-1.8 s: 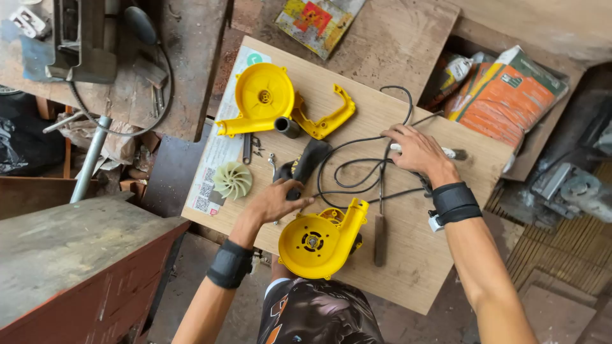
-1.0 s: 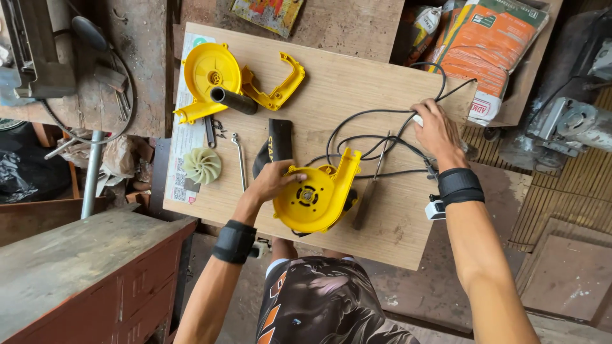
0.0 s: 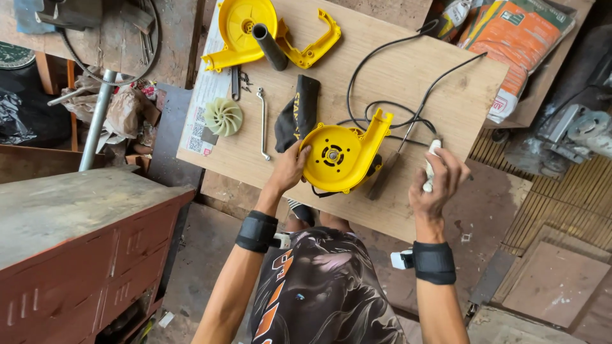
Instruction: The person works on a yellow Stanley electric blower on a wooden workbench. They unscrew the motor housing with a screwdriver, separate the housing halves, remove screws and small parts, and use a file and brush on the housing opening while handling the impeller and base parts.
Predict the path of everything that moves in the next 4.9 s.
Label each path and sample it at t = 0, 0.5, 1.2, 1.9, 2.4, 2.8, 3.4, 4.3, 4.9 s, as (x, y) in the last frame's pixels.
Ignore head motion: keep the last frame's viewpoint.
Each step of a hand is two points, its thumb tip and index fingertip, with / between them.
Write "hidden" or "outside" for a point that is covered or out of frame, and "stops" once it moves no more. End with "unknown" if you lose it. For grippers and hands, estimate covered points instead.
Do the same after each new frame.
yellow blower motor housing with power cord: (340, 157) (350, 148) (353, 139) (355, 149) (353, 149) (353, 153) (354, 152) (352, 147) (350, 165)
white-handled paintbrush: (432, 162) (420, 173) (416, 167) stops
left hand: (310, 146)/(313, 149) (324, 144)/(324, 144) (327, 138)/(328, 133) (337, 180)/(328, 139) (339, 160)/(329, 134) (338, 164)/(327, 137) (342, 164)/(334, 145) (337, 165)/(334, 151) (331, 198)/(324, 158)
right hand: (419, 166)/(428, 154) (395, 188)/(400, 183) (371, 149)/(386, 139) (379, 153)/(363, 163) (373, 153)/(362, 170) (374, 156)/(363, 168) (378, 155)/(367, 157) (375, 179)/(374, 174) (375, 192)/(389, 183)

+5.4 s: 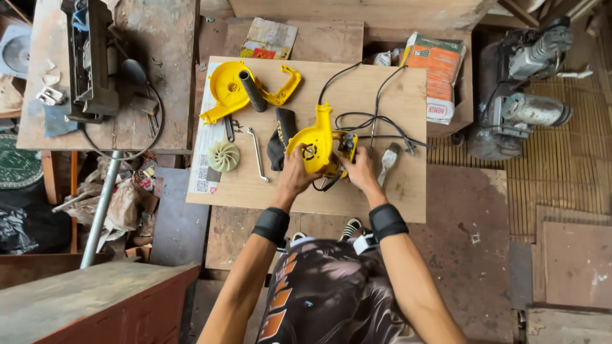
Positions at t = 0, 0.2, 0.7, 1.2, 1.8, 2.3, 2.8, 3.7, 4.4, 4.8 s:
black-handled screwdriver: hidden hidden hidden hidden hidden (330, 182) (339, 175) (356, 152) (353, 174) (345, 183)
left hand: (325, 171)/(302, 144) (318, 171)/(301, 146) (317, 173)/(298, 152) (315, 164)/(301, 153) (318, 169)/(309, 156) (318, 161)/(315, 160) (316, 168)/(304, 147) (322, 161)/(314, 157) (315, 162)/(309, 166) (325, 167)/(319, 138)
right hand: (341, 158)/(354, 150) (341, 149)/(352, 140) (331, 144)/(341, 134) (324, 138)/(335, 132) (339, 188)/(336, 186) (329, 180)/(325, 179) (342, 178)/(335, 173) (347, 147)/(352, 141) (347, 172)/(354, 170) (340, 177)/(346, 176)

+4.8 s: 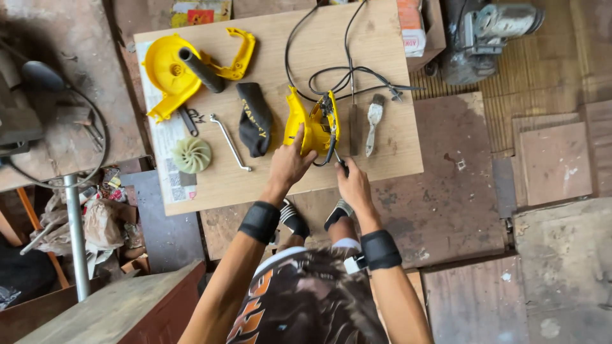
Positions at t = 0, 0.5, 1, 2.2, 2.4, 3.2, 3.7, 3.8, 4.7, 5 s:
yellow blower motor housing with power cord: (312, 124) (299, 112) (306, 108) (318, 113) (323, 112) (331, 117) (335, 117) (336, 119) (338, 110) (337, 111)
black-handled screwdriver: (343, 165) (338, 156) (342, 147) (344, 153) (346, 154) (349, 155) (351, 156) (354, 158) (351, 150) (351, 150)
left hand: (316, 153)/(299, 122) (293, 129)/(282, 121) (302, 119)/(290, 116) (310, 123)/(304, 123) (314, 123)/(306, 114) (314, 134)/(314, 119) (315, 141)/(317, 106) (316, 140)/(319, 116) (325, 129)/(330, 88) (324, 131)/(331, 90)
right hand: (336, 162)/(341, 157) (334, 154)/(336, 148) (337, 148)/(337, 139) (340, 152)/(343, 143) (341, 153)/(345, 145) (343, 153)/(348, 147) (348, 163)/(348, 157) (347, 159)/(347, 153) (348, 147)/(351, 147) (346, 145)/(350, 146)

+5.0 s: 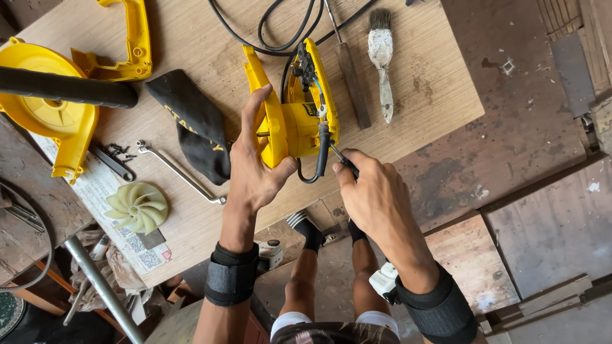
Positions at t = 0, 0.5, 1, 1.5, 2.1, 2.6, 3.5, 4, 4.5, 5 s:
black-handled screwdriver: (348, 164) (342, 159) (338, 153) (339, 153) (352, 163) (351, 157) (360, 166) (355, 156) stops
left hand: (288, 163)/(266, 88) (288, 161)/(264, 90) (287, 161)/(262, 92) (289, 158)/(258, 89) (287, 158)/(256, 84) (287, 154)/(251, 89) stops
right hand: (336, 164)/(346, 155) (340, 166)/(346, 154) (341, 177)/(348, 154) (345, 160)/(353, 144) (348, 160)/(362, 153) (342, 168)/(360, 146) (352, 169)/(380, 138) (352, 166)/(358, 156) (352, 170)/(362, 165) (354, 173)/(359, 173)

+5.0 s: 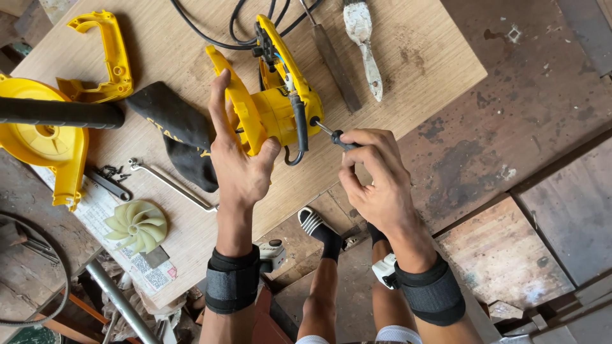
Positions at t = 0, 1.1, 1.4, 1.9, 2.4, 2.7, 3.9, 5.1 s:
black-handled screwdriver: (342, 140) (337, 139) (330, 143) (335, 183) (348, 154) (344, 157) (338, 147) (335, 147)
left hand: (269, 146)/(220, 79) (269, 150)/(218, 77) (271, 152)/(222, 79) (275, 151)/(228, 88) (270, 152)/(224, 91) (257, 163)/(225, 133) (325, 154)/(312, 124) (320, 163)/(309, 147)
right hand: (345, 160)/(349, 158) (334, 157)/(346, 132) (329, 148)/(344, 106) (349, 156)/(349, 150) (346, 164)/(351, 143) (341, 167)/(346, 149) (333, 165)/(343, 144) (330, 167)/(341, 134)

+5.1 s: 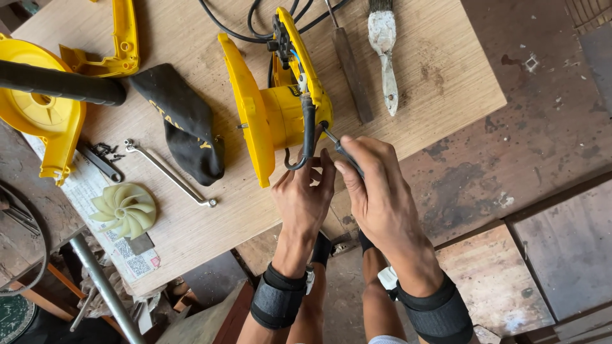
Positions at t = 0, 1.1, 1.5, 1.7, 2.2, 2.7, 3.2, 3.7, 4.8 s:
black-handled screwdriver: (344, 152) (349, 151) (356, 153) (347, 148) (356, 147) (355, 142) (355, 142) (353, 145) (364, 144)
left hand: (324, 164)/(315, 146) (334, 149)/(324, 138) (333, 147)/(320, 135) (330, 151)/(319, 134) (335, 173)/(328, 148) (275, 126)/(250, 87) (278, 131)/(252, 87) stops
right hand: (336, 171)/(353, 139) (348, 169)/(353, 156) (352, 161)/(374, 144) (348, 165)/(359, 156) (356, 156)/(365, 141) (355, 157)/(369, 145) (356, 144)/(388, 116) (342, 162)/(363, 144) (364, 150)/(383, 139)

